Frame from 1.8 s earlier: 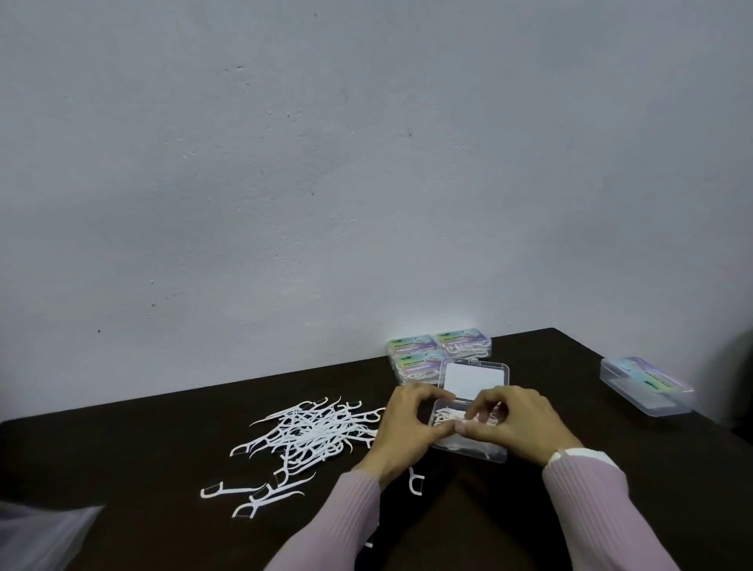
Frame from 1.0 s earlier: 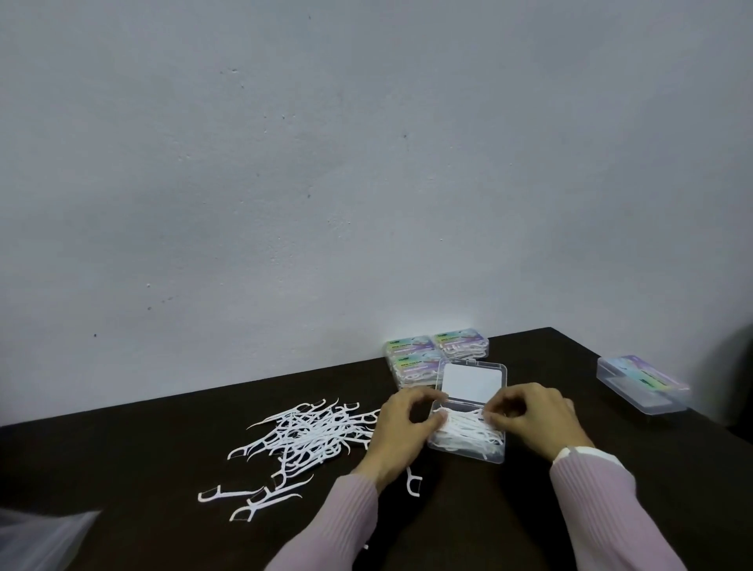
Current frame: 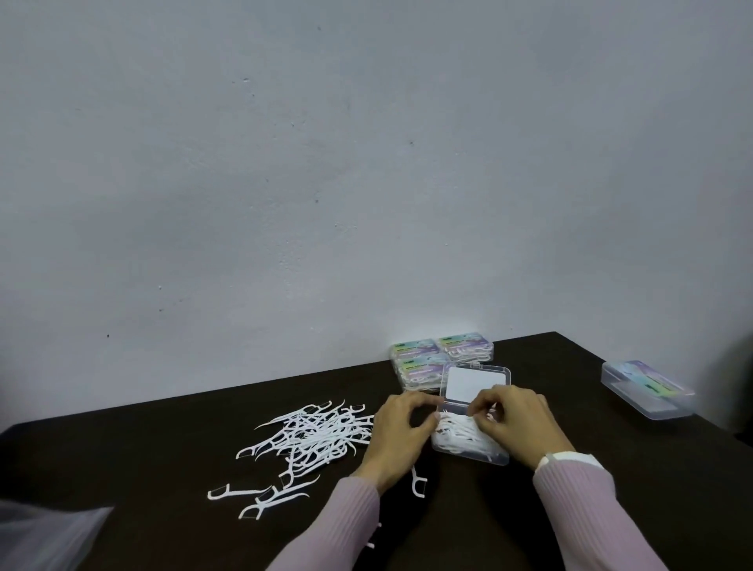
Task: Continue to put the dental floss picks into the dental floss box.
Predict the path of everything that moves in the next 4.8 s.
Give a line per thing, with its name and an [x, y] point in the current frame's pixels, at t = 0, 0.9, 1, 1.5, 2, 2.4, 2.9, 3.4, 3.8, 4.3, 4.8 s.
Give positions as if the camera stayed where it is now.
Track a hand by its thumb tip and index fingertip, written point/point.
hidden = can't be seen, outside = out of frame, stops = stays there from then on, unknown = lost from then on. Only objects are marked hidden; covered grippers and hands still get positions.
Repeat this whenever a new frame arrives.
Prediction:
pile of white floss picks: [316, 437] [316, 437] [316, 437] [290, 445] [284, 445] [295, 446] [305, 438] stops
small bunch of white floss picks: hidden hidden hidden hidden hidden hidden [321, 451] [319, 443] [364, 386] [449, 393] [470, 412]
small bunch of white floss picks: hidden hidden hidden hidden hidden [348, 423] [372, 428] [389, 403] [457, 375] [470, 406] [498, 415]
left hand: [441, 409]/[448, 397] [283, 468]/[292, 453] [285, 482]/[289, 459] [288, 488]/[289, 467] [290, 463]/[291, 455] [297, 454]/[298, 427] [325, 449]/[333, 435] [321, 426]/[322, 429] [364, 394]/[366, 387] [443, 388]/[445, 375] [458, 400]/[464, 387]
right hand: [473, 409]/[460, 412] [364, 474]/[346, 469] [345, 472]/[334, 459] [324, 442]/[311, 418] [321, 446]/[315, 440] [338, 424]/[347, 423] [375, 436]/[377, 439] [394, 420]/[387, 399] [464, 390]/[459, 365] [472, 407]/[462, 385] [509, 413]/[507, 401]

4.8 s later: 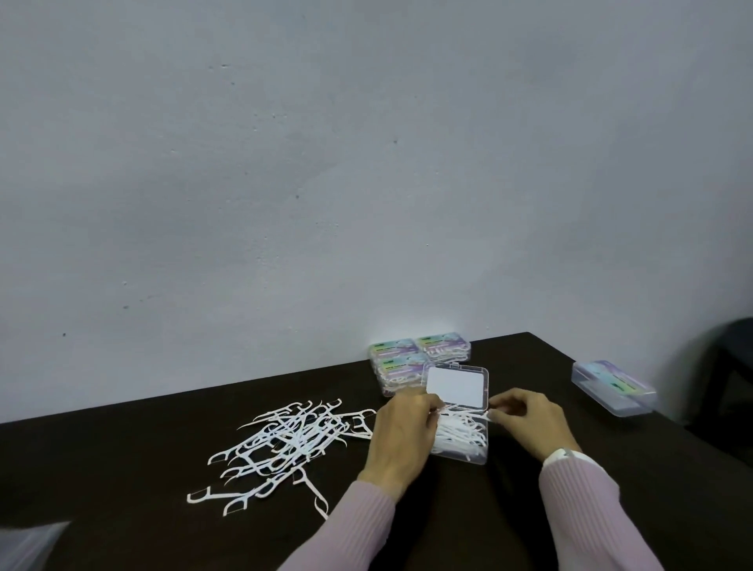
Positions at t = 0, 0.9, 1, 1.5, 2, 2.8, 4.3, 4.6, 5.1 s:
small bunch of white floss picks: [476, 414] [470, 409] [462, 408] [462, 414] hidden hidden hidden hidden hidden
left hand: [438, 400]/[444, 388] [446, 409]/[450, 382] [450, 404]/[447, 376] [447, 412]/[456, 404] [436, 405]/[447, 393] [423, 417]/[439, 404] [274, 469]/[270, 449] [308, 484]/[282, 440] [288, 467]/[280, 444]
right hand: [487, 412]/[485, 401] [477, 409]/[472, 401] [472, 409]/[469, 400] [475, 411]/[467, 409] [466, 412]/[462, 407] [459, 412]/[459, 410] [327, 453]/[309, 410] [321, 439]/[315, 434] [348, 482]/[338, 458]

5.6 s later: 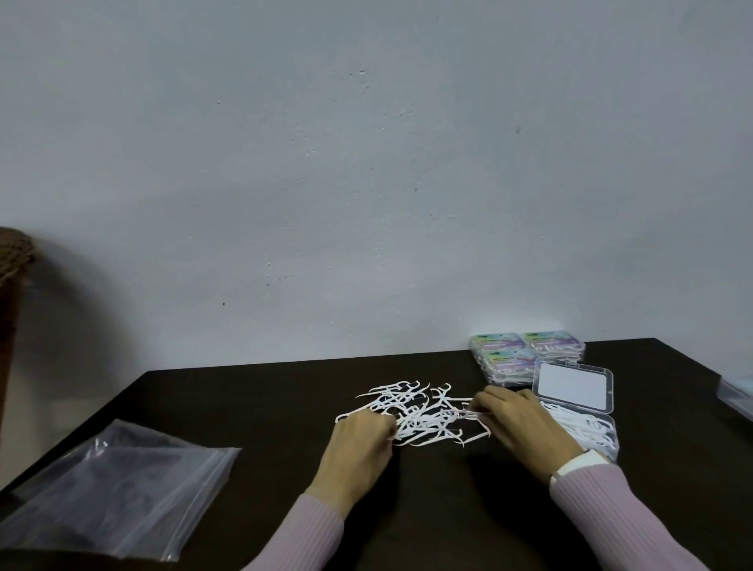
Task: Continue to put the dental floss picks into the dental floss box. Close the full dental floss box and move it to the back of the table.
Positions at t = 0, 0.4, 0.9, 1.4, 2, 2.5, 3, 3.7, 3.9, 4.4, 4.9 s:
clear plastic floss box with label: [575, 414] [575, 414] [575, 414] [575, 414] [575, 414] [575, 414] [573, 418] [572, 430] [575, 432] [577, 435] [573, 431]
small bunch of white floss picks: [394, 421] [423, 417] [499, 382] [548, 365] [590, 413] hidden hidden hidden hidden hidden hidden
small bunch of white floss picks: [466, 410] [515, 396] [599, 398] [629, 408] [637, 390] [593, 404] hidden hidden hidden hidden hidden
left hand: [384, 424]/[391, 426] [417, 421]/[426, 415] [498, 392]/[503, 384] [548, 374]/[547, 364] [593, 404]/[597, 393] [527, 368]/[532, 373] [530, 385]/[554, 393] [537, 404]/[548, 397] [555, 442]/[538, 396] [565, 446]/[546, 396] [570, 444]/[560, 400]
right hand: [473, 407]/[463, 401] [523, 397]/[512, 392] [603, 403]/[589, 392] [637, 403]/[624, 401] [631, 388]/[624, 377] [574, 400]/[583, 399] [619, 382]/[614, 378] [600, 409]/[575, 392] [599, 412]/[577, 390] [595, 413]/[573, 392] [585, 407]/[565, 394]

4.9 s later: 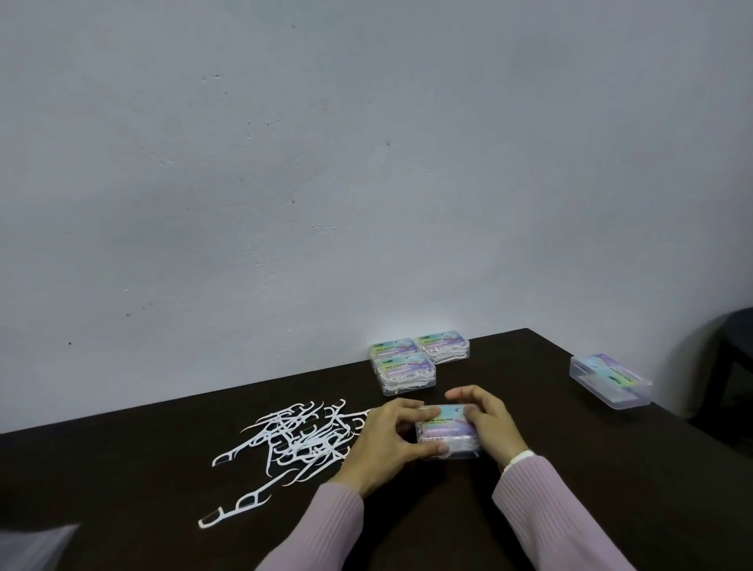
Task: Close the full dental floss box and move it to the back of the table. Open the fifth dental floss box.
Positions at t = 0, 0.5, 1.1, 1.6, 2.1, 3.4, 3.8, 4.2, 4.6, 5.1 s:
clear plastic floss box with label: [448, 431] [444, 426] [453, 388] [474, 362] [455, 360] [462, 359] stops
clear plastic floss box with label: [611, 380] [611, 380] [611, 380] [611, 380] [611, 380] [531, 377] [465, 395] [434, 385] [423, 391] [414, 398]
left hand: [447, 444]/[440, 401] [446, 441]/[435, 399] [450, 400]/[438, 366] [402, 376]/[413, 356] [398, 374]/[412, 357] [455, 406]/[468, 389] [419, 415]/[435, 400] [406, 415]/[405, 377] [409, 413]/[407, 381] [404, 386]/[417, 378]
right hand: [462, 404]/[444, 394] [454, 403]/[447, 398] [465, 381]/[480, 380] [475, 363]/[501, 359] [476, 363]/[491, 350] [507, 389]/[518, 359] [449, 409]/[463, 365] [420, 402]/[443, 353] [406, 410]/[428, 351] [409, 426]/[402, 365]

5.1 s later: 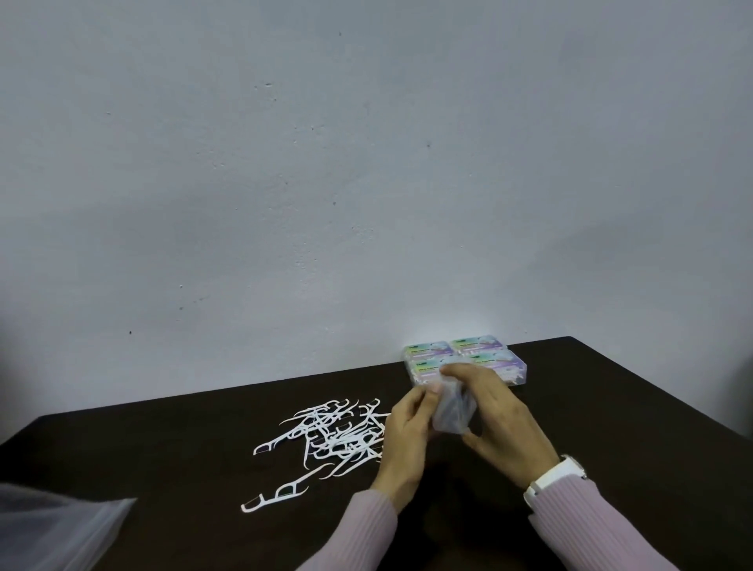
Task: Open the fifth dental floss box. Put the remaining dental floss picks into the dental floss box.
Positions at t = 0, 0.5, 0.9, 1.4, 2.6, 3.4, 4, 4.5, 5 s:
clear plastic floss box with label: [452, 400] [453, 385] [457, 391] [465, 396] [481, 396] [475, 414] stops
left hand: [442, 387]/[454, 380] [451, 408]/[442, 372] [450, 413]/[450, 376] [453, 409]/[456, 384] [406, 381]/[414, 343] [350, 434]/[356, 405] [282, 489]/[293, 450] [317, 467]/[320, 455] [315, 475]/[321, 454]
right hand: [445, 429]/[440, 367] [479, 376]/[485, 338] [472, 377]/[473, 360] [453, 402]/[469, 363] [487, 406]/[498, 360] [425, 431]/[410, 399] [391, 440]/[383, 395] [384, 443]/[358, 415] [388, 437]/[371, 429]

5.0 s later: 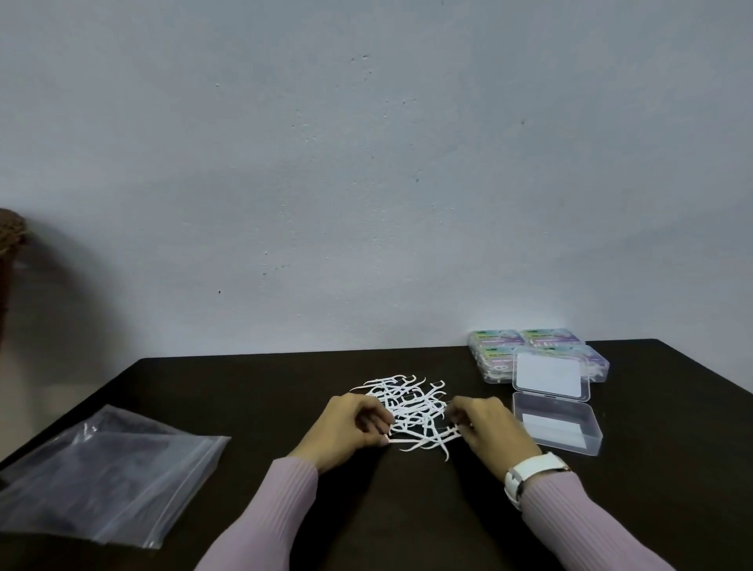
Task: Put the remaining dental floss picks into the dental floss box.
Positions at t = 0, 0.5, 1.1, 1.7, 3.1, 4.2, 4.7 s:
small bunch of white floss picks: hidden [426, 438] [425, 443] [426, 446] [581, 395] [609, 422] [609, 422]
left hand: [388, 442]/[394, 423] [405, 430]/[409, 406] [403, 431]/[403, 421] [398, 429]/[394, 422] [526, 401]/[527, 394] [491, 368]/[502, 372] [411, 402]/[411, 380]
right hand: [460, 417]/[442, 407] [444, 436]/[441, 417] [423, 440]/[433, 418] [441, 450]/[441, 444] [566, 397]/[560, 393] [554, 404]/[540, 398] [466, 447]/[479, 386]

